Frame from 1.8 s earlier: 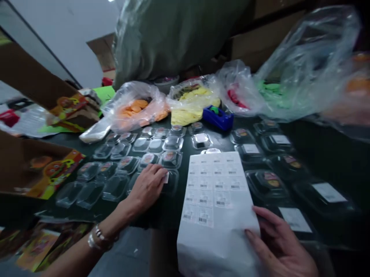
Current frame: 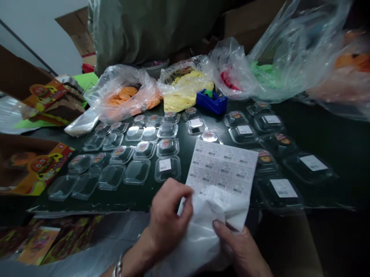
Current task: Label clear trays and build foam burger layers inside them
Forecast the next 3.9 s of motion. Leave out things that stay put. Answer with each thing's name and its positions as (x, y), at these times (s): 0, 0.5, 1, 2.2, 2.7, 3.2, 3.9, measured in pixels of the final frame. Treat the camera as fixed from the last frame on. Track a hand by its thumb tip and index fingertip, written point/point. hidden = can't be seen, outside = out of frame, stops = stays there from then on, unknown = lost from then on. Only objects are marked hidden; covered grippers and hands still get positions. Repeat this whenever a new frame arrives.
white barcode label sheet: (217, 199) (210, 197) (208, 189) hidden hidden hidden (202, 225)
white barcode sticker: (182, 205) (232, 242) hidden (127, 170) (133, 171) stops
left hand: (192, 198)/(198, 203) (221, 229)/(229, 226) (201, 226)/(204, 217) (125, 168)/(124, 172) (130, 170)/(130, 173) (135, 169)/(139, 168) (217, 221)/(221, 222)
right hand: (215, 219)/(207, 211) (216, 228)/(210, 216) (186, 208)/(187, 210) unknown

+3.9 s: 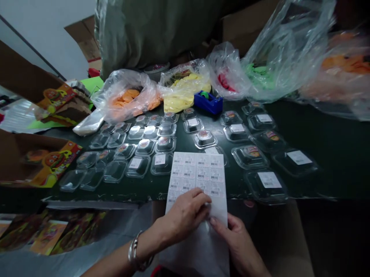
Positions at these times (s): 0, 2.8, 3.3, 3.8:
white barcode label sheet: (195, 212) hidden hidden (203, 202)
left hand: (209, 208)/(212, 210) (159, 124)/(160, 126) (161, 126)/(162, 128) (168, 123)/(172, 124)

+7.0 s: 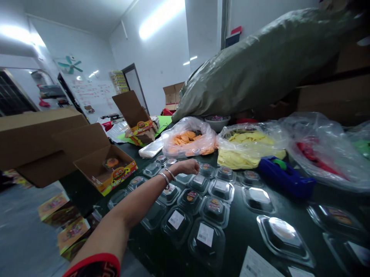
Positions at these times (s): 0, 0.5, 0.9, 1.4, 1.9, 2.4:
left hand: (194, 174)/(196, 176) (197, 177)/(196, 177) (205, 175)/(208, 176) outside outside outside

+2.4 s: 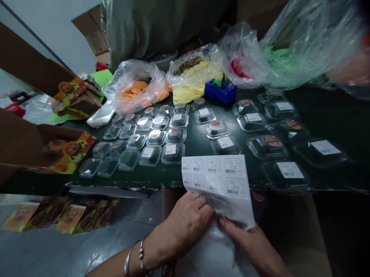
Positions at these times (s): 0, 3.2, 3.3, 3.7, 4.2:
white barcode label sheet: (220, 208) hidden hidden (210, 218) (226, 204)
left hand: (214, 218)/(209, 223) (141, 119)/(139, 112) (145, 117)/(144, 114) (186, 243)/(192, 234) (203, 214)/(204, 218)

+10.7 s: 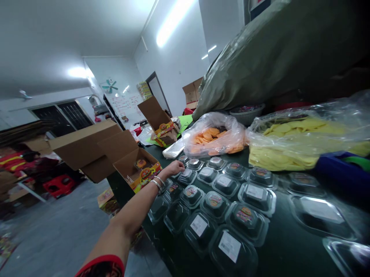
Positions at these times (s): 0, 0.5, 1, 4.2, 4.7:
left hand: (184, 170)/(183, 172) (187, 172)/(186, 168) (207, 234)/(201, 240) (172, 208)/(171, 210) (175, 208)/(174, 211)

